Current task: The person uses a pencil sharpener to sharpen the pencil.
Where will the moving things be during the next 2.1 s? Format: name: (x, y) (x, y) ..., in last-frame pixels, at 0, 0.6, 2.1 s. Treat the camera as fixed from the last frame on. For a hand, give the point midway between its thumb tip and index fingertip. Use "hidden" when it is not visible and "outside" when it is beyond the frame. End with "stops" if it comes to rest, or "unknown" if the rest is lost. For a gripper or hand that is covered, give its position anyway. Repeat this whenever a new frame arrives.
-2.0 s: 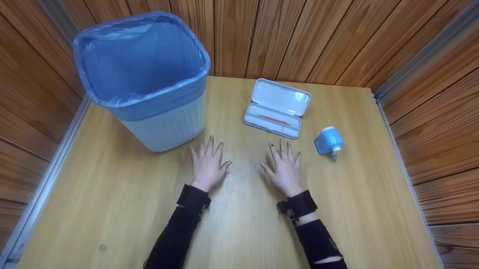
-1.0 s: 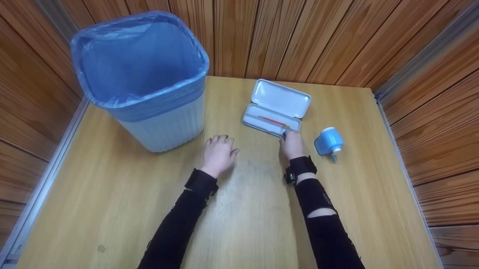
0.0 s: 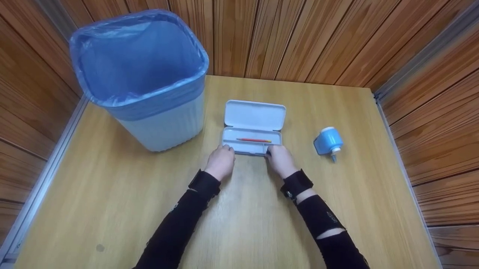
red pencil: (254, 140) (254, 140) (240, 138)
left hand: (236, 155) (234, 154) (248, 140)
right hand: (271, 155) (272, 143) (250, 153)

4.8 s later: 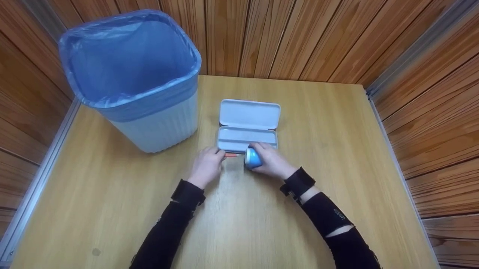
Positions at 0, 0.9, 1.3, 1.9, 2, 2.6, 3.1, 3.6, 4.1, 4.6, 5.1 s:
red pencil: (227, 155) (233, 153) (235, 154) (243, 154) (243, 155) (243, 154) (229, 158) stops
left hand: (226, 157) (233, 157) (234, 158) (242, 157) (243, 157) (244, 156) (267, 157) (266, 159) (266, 163) (265, 165) (265, 167)
right hand: (253, 158) (256, 159) (256, 159) (255, 159) (256, 159) (254, 155) (277, 168) (282, 171) (280, 155) (279, 155) (277, 178)

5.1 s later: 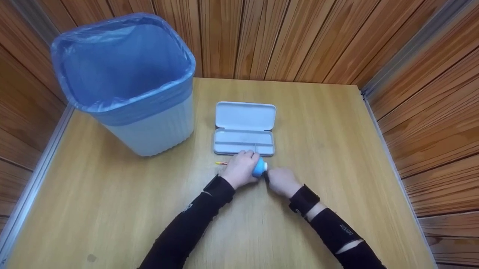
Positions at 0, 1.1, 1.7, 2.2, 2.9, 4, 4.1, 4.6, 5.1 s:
right hand: (274, 180) (275, 166) (274, 157) (268, 168) (274, 186) (274, 156) (273, 156) (267, 165) (273, 177)

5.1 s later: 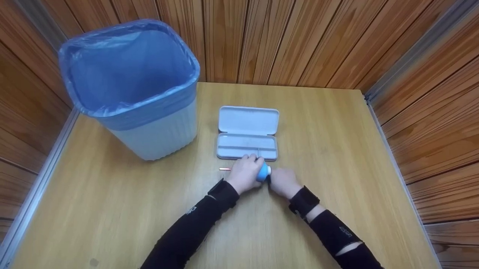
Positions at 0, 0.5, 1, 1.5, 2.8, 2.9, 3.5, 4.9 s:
right hand: (276, 182) (279, 192) (277, 183) (279, 167) (271, 171) (271, 173) (276, 188) (277, 160)

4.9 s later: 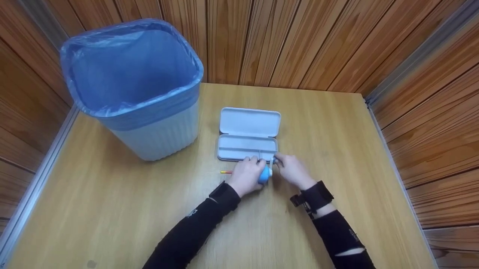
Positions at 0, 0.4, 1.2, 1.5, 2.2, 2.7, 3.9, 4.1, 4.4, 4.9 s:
right hand: (278, 163) (275, 165) (276, 181) (276, 187) (280, 186) (279, 167) (270, 173) (274, 178) (278, 188) (278, 189)

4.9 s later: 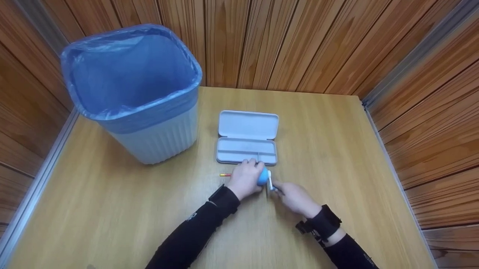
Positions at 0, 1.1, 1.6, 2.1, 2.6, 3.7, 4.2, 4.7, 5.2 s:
right hand: (276, 191) (275, 161) (273, 169) (275, 187) (276, 194) (276, 165) (270, 175) (276, 189) (277, 194)

